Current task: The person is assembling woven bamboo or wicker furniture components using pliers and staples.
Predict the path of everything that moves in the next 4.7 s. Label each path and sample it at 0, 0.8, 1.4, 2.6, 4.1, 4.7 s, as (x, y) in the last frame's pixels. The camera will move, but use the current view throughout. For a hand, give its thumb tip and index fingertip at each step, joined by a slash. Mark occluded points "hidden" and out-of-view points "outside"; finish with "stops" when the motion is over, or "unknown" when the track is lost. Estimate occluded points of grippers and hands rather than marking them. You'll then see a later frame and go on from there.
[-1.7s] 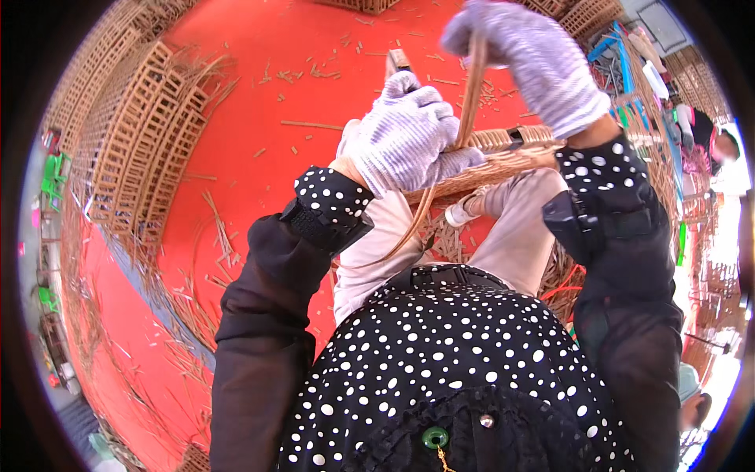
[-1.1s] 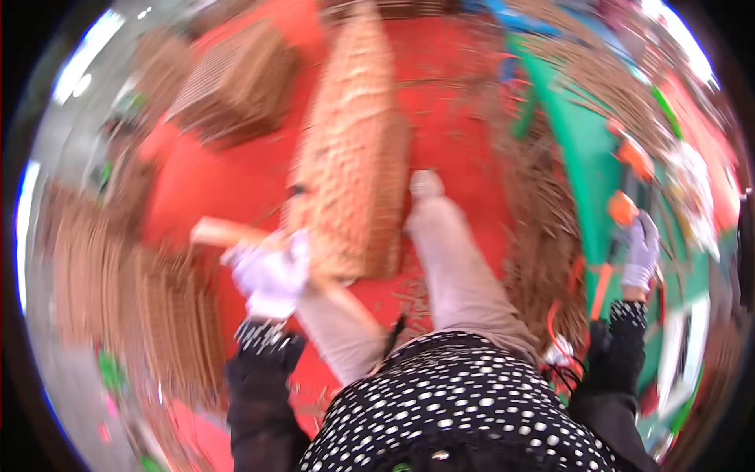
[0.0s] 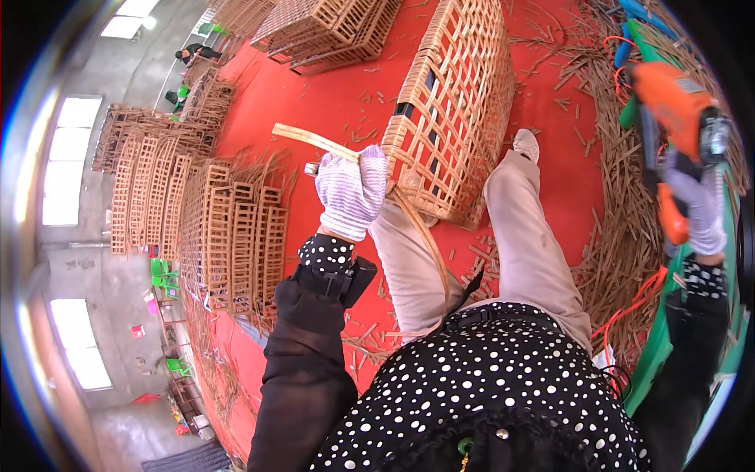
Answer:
woven wicker panel: (454, 112) (465, 106) (464, 111) (474, 97) (466, 73) (458, 132)
orange pneumatic staple gun: (678, 136) (503, 226) (505, 227) (711, 226) stops
red-handled cutting pliers: hidden (707, 357) (707, 357) (707, 357) (459, 146) (450, 145)
short wicker strip: (319, 142) (325, 137) (326, 138) (327, 142) (455, 180) (351, 122)
left hand: (376, 155)/(370, 165) (386, 157)/(381, 162) (388, 158)/(384, 159) (381, 144)/(374, 167) (414, 190)/(421, 147) (377, 134)/(398, 111)
right hand: (676, 168)/(673, 146) (512, 242)/(502, 218) (514, 243)/(503, 216) (703, 252)/(730, 219) (481, 153)/(463, 100) (478, 136)/(441, 95)

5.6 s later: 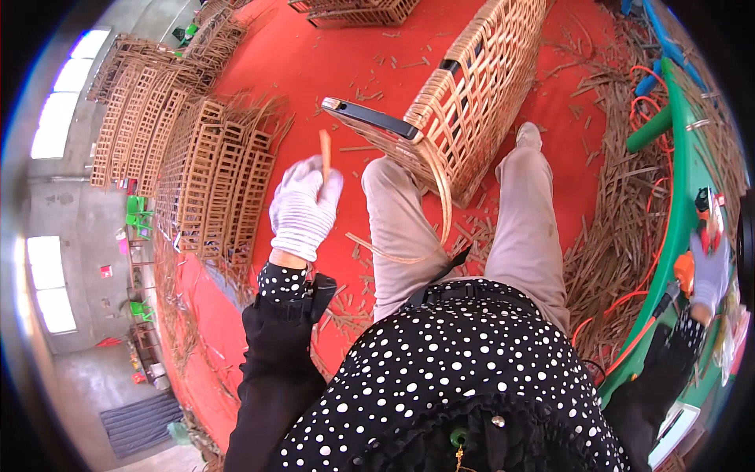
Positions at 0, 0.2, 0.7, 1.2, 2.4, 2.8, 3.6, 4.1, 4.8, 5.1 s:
woven wicker panel: (472, 100) (472, 100) (458, 105) (463, 129) (441, 162) (434, 128) (406, 137) (420, 126) (445, 91) (496, 85)
long wicker strip: (445, 224) (445, 224) (445, 224) (442, 68) (305, 156) hidden hidden hidden (331, 114) (309, 139)
left hand: (341, 185)/(322, 163) (374, 184)/(330, 138) (422, 167)/(387, 146) (394, 154)/(369, 107) (397, 154)/(371, 148) (301, 68)/(307, 63) (277, 63)/(282, 61) (271, 64)/(277, 64) (372, 131)/(355, 129) (415, 191)/(399, 157)
right hand: (699, 236)/(721, 229) (688, 297)/(711, 303) (514, 192)/(488, 144) (435, 46)/(420, 61) (237, 84)/(255, 107) (478, 123)/(478, 125) (454, 237)/(455, 228) (440, 229)/(437, 221) (422, 170)/(412, 161) (316, 156)/(328, 156)

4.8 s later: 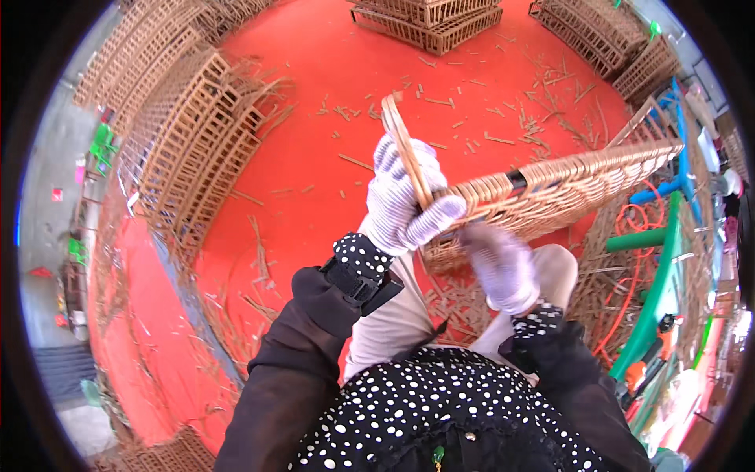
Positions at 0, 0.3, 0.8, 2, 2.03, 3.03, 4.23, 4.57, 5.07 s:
woven wicker panel: (543, 195) (599, 221) (534, 241) (557, 249) (556, 249) (582, 263) (536, 288) (533, 296) (511, 304)
orange pneumatic staple gun: (651, 360) (651, 360) (651, 360) (651, 360) (651, 360) (651, 360) (608, 384) (588, 377) (571, 371)
long wicker strip: (403, 147) (376, 196) (372, 159) (436, 144) (435, 140) (407, 197) (490, 187) (498, 178) (498, 179)
left hand: (464, 205)/(444, 192) (487, 291)/(485, 250) (496, 295)/(483, 266) (472, 225)/(483, 212) (470, 223)/(482, 210) (449, 266)/(454, 250) (493, 265)/(493, 254) (496, 265)/(497, 252) (501, 271)/(496, 256)
right hand: (475, 251)/(469, 238) (448, 248)/(437, 236) (503, 283)/(484, 305) (465, 313)/(490, 272) (464, 313)/(490, 273) (653, 380)/(648, 388) (596, 447)/(613, 396) (566, 437)/(591, 387) (566, 423)/(584, 380)

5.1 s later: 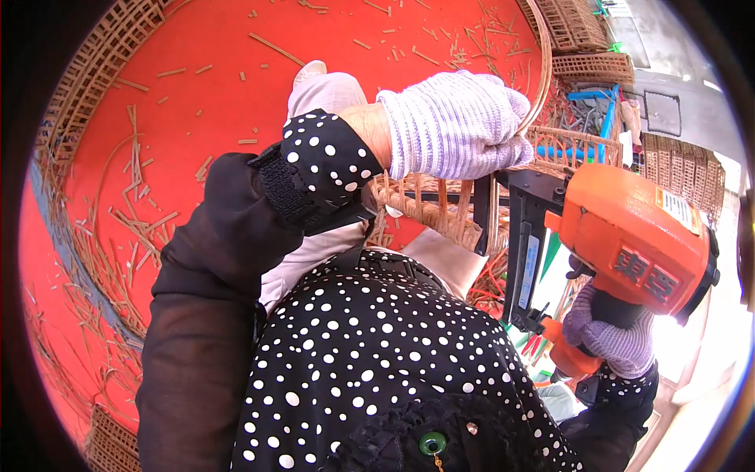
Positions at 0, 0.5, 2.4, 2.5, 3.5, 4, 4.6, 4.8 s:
woven wicker panel: (472, 201) (475, 202) (536, 173) (537, 173) (485, 146) (485, 146) (552, 179) (500, 115)
orange pneumatic staple gun: (613, 254) (618, 243) (562, 287) stops
red-handled cutting pliers: hidden hidden (572, 329) (578, 319) (527, 105) (627, 154) (547, 341) (531, 362)
long wicker strip: (545, 71) (545, 72) (382, 366) (381, 368) (535, 32) (558, 38) (610, 116) (503, 101)
left hand: (521, 154)/(506, 140) (521, 154)/(504, 138) (459, 242)/(484, 211) (467, 246)/(489, 212) outside (589, 70)/(572, 83) (544, 182)/(535, 157) (497, 39)/(478, 22)
right hand: (578, 313)/(581, 275) (589, 304)/(586, 272) (559, 317)/(573, 317) (567, 312)/(584, 312) (533, 131)/(522, 73) (577, 165)/(581, 134) (533, 333)/(547, 341) (569, 291)/(582, 295)

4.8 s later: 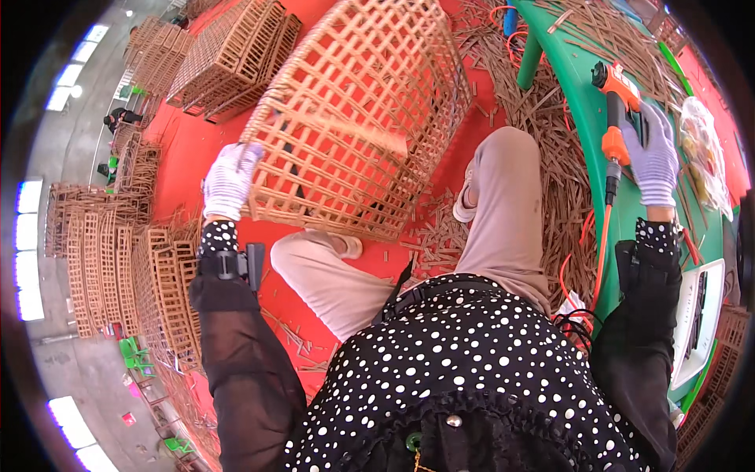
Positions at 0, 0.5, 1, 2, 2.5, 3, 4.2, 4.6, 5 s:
woven wicker panel: (354, 124) (319, 110) (325, 107) (354, 108) (303, 123) (341, 117) (351, 132) (345, 130) (346, 124)
long wicker strip: (330, 127) (211, 142) (187, 137) (201, 135) (208, 135) (184, 149) hidden hidden hidden
metal weaving tool with yellow cord: hidden hidden hidden (656, 301) (577, 168) (334, 191) (341, 242) (338, 221) (330, 229)
left hand: (254, 152)/(250, 153) (217, 177)/(222, 187) (218, 158)/(226, 157) (223, 145)/(226, 148) (213, 152)/(221, 140) (193, 190)/(156, 178) (303, 217)/(264, 198) (307, 228)/(274, 200) (299, 221)/(278, 190)
right hand: (628, 124)/(646, 107) (597, 124)/(607, 106) (650, 171)/(657, 156) (647, 294)/(643, 302) (590, 192)/(591, 163) (330, 198)/(338, 206) (321, 243)/(334, 255) (339, 230)/(352, 229) (347, 221)/(356, 232)

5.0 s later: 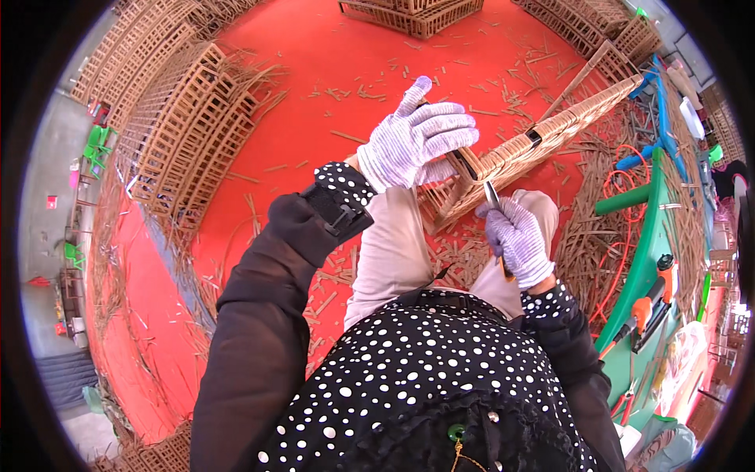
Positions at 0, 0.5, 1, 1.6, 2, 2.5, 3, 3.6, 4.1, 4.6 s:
woven wicker panel: (537, 142) (546, 142) (536, 136) (535, 136) (535, 137) (546, 144) (535, 139) (527, 137) (537, 138) (511, 131)
metal weaving tool with yellow cord: (495, 210) (492, 213) (464, 189) (466, 188) (477, 192) (499, 174) (472, 157) (486, 152) (481, 132) (477, 126)
left hand: (451, 171)/(477, 136) (461, 188)/(488, 160) (467, 169)/(456, 130) (467, 174)/(457, 129) (466, 172)/(463, 137) (481, 167)/(496, 132) (435, 143)/(441, 104) (455, 126)/(453, 81) (463, 112)/(457, 83) (440, 92)/(441, 58)
right hand: (489, 209)/(483, 222) (488, 214)/(480, 235) (464, 187)/(453, 202) (466, 189)/(457, 209) (472, 194)/(469, 209) (502, 177)/(492, 196) (478, 179)/(476, 173) (489, 157)/(486, 167) (478, 150)/(468, 160) (472, 133)/(472, 150)

